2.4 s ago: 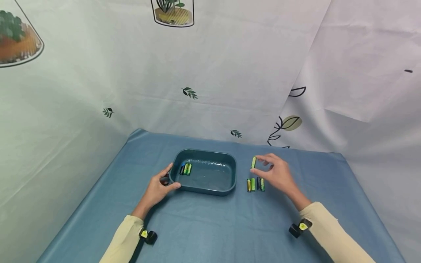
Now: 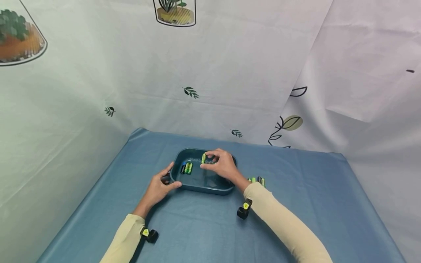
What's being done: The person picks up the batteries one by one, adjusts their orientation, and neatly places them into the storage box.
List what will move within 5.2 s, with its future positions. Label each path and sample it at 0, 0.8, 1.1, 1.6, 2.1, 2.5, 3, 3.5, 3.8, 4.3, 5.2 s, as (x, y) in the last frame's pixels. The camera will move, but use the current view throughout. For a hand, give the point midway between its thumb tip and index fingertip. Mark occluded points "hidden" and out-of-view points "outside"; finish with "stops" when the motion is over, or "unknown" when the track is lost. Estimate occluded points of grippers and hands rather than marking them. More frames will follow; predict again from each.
green and yellow battery: (203, 159) (198, 160) (196, 161) (194, 164) (194, 167) stops
right hand: (199, 161) (193, 162) (192, 163) (189, 166) (188, 169) (188, 170) (188, 170) (194, 163) (211, 158) (247, 162) (263, 182)

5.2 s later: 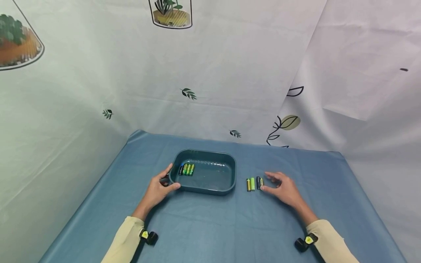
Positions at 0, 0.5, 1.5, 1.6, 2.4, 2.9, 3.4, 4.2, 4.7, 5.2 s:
green and yellow battery: (262, 183) (262, 183) (263, 183) (263, 181) (254, 166) (243, 159) (226, 157) (210, 156) (204, 157) (201, 159)
right hand: (262, 182) (260, 185) (261, 186) (261, 184) (251, 169) (240, 162) (223, 160) (206, 158) (200, 160) (196, 161)

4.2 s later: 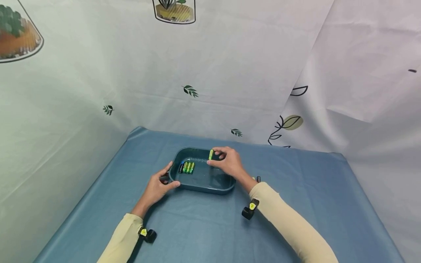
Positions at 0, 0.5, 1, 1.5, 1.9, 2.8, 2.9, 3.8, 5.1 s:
green and yellow battery: (211, 155) (205, 156) (201, 158) (198, 160) (196, 162) (196, 167) stops
right hand: (207, 156) (200, 158) (196, 160) (192, 162) (190, 164) (190, 170) (190, 170) (200, 160) (260, 178)

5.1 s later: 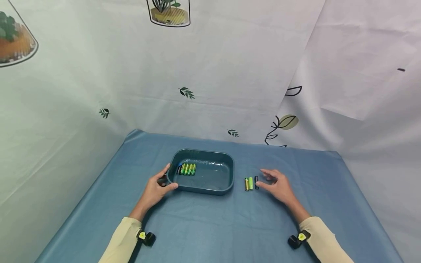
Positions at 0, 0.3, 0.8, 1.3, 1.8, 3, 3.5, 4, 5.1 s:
black and blue battery: (257, 182) (257, 182) (257, 183) (257, 181) (258, 175) (232, 158) (217, 157) (208, 159) (198, 162)
right hand: (257, 178) (257, 180) (254, 184) (255, 184) (255, 179) (228, 161) (214, 159) (204, 161) (193, 164)

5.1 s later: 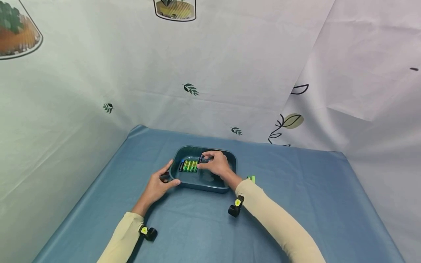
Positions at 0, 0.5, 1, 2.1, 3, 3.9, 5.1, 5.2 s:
black and blue battery: (201, 159) (199, 163) (200, 166) (204, 170) stops
right hand: (195, 162) (194, 165) (194, 169) (199, 162) (251, 173) (252, 182) stops

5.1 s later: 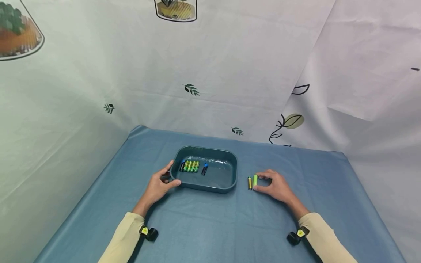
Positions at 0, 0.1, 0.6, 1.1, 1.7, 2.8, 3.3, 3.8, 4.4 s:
light green battery: (255, 180) (256, 179) (255, 169) (243, 158) (225, 152) (204, 158) (202, 159) (201, 161) (200, 165)
right hand: (252, 183) (253, 182) (252, 172) (240, 161) (222, 154) (200, 160) (197, 161) (196, 163) (195, 167)

